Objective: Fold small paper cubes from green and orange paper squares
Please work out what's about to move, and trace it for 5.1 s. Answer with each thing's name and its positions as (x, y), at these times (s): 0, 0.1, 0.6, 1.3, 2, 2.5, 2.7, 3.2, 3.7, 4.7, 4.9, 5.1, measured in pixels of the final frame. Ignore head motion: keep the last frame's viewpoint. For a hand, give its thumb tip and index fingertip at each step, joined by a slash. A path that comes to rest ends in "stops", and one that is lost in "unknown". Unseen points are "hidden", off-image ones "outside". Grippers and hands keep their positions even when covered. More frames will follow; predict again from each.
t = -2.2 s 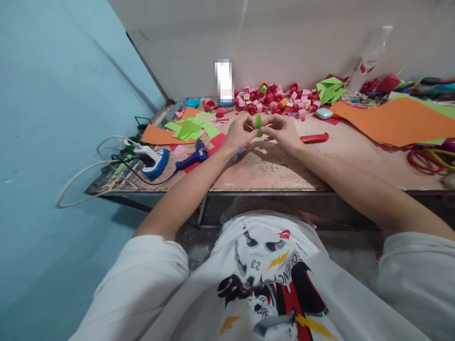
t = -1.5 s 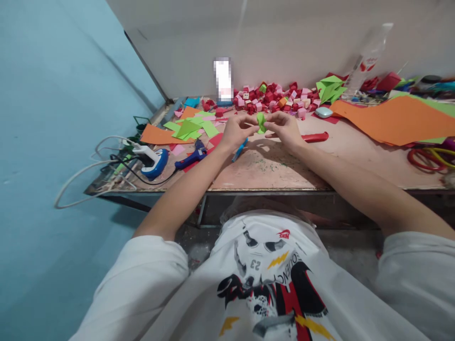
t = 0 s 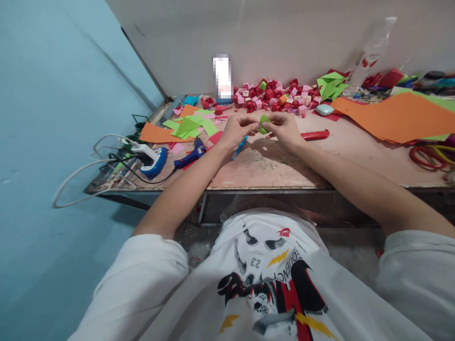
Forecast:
left hand: (261, 125)/(259, 125) (261, 125)/(259, 125) (258, 122)/(256, 123) (261, 123)/(258, 124) (262, 133)/(262, 133) (261, 134)/(262, 134) (262, 136)/(262, 137) (263, 138)/(259, 136) (260, 136)/(260, 136) (256, 133)/(259, 135) (256, 128)/(258, 131) (257, 125)/(257, 128)

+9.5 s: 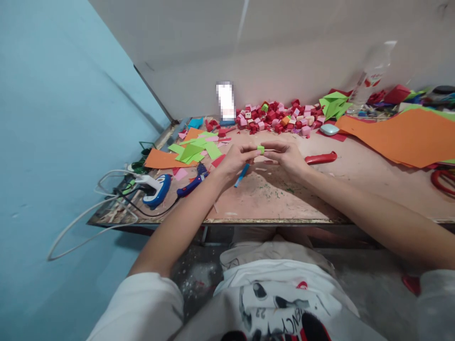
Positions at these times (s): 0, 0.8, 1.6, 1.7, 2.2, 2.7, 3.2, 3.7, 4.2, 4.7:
small folded green paper box: (261, 150) (262, 148) (263, 150) (263, 151) (263, 149) (261, 151) (262, 156) (263, 160) (266, 161) (267, 161)
left hand: (265, 153)/(260, 154) (261, 153)/(264, 153) (261, 153)/(262, 158) (260, 154)/(262, 159) (264, 154)/(261, 144) (262, 154)/(256, 152) (263, 159)/(264, 154) (261, 164)/(265, 159) stops
right hand: (262, 154)/(261, 146) (264, 150)/(264, 147) (263, 152)/(265, 149) (263, 153)/(265, 149) (266, 150)/(268, 147) (264, 149)/(262, 149) (263, 150)/(263, 156) (265, 160)/(268, 169) (267, 161)/(268, 169) (263, 163)/(266, 169)

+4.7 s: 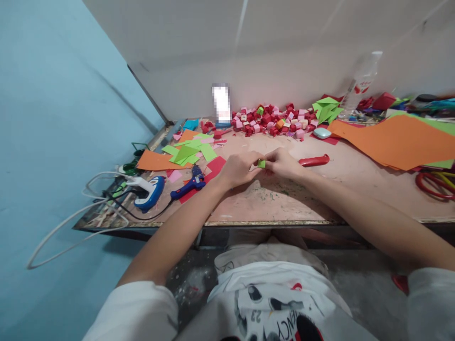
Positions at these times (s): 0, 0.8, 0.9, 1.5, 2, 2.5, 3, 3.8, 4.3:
small folded green paper box: (262, 164) (257, 157) (257, 156) (255, 150) (258, 150) (258, 153) (259, 158) stops
left hand: (259, 169)/(262, 163) (258, 161)/(259, 157) (257, 159)/(259, 155) (256, 154)/(255, 149) (255, 156)/(256, 150) (256, 160)/(257, 152) (258, 165)/(256, 156) (256, 164)/(260, 158) (257, 164)/(261, 158)
right hand: (258, 166)/(261, 172) (260, 159)/(257, 160) (260, 158)/(256, 157) (259, 156)/(254, 148) (259, 156)/(255, 150) (259, 155)/(256, 152) (262, 157)/(256, 147) (257, 159)/(255, 153) (258, 159)/(254, 154)

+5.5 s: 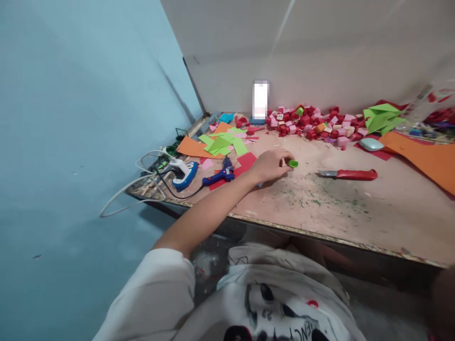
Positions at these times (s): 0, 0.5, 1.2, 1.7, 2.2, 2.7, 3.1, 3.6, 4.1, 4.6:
small folded green paper box: (293, 164) (292, 163) (292, 161) (297, 157) (304, 153) (302, 167) (297, 161) (296, 167) (295, 164) (303, 152)
small folded orange paper box: hidden hidden hidden hidden (266, 159) (266, 159) (266, 159) (266, 159) (266, 160) (284, 161)
left hand: (291, 169)/(293, 165) (290, 169)/(293, 165) (291, 167)/(291, 162) (290, 151)/(279, 152) (249, 116)/(252, 113) (270, 123)/(272, 126) unknown

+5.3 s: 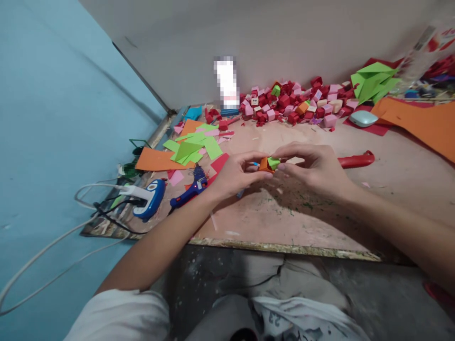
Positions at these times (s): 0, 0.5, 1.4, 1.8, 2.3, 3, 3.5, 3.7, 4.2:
small folded green paper box: (273, 164) (275, 165) (267, 165) (269, 167) (269, 167) (270, 168) (272, 166) (281, 155) (287, 150)
right hand: (276, 164)/(272, 162) (276, 170)/(273, 162) (275, 170)/(270, 171) (273, 172)/(272, 175) (276, 172)/(270, 175) (275, 173)/(270, 170) (276, 169)/(276, 167) (285, 156)/(284, 157) (292, 152)/(289, 154)

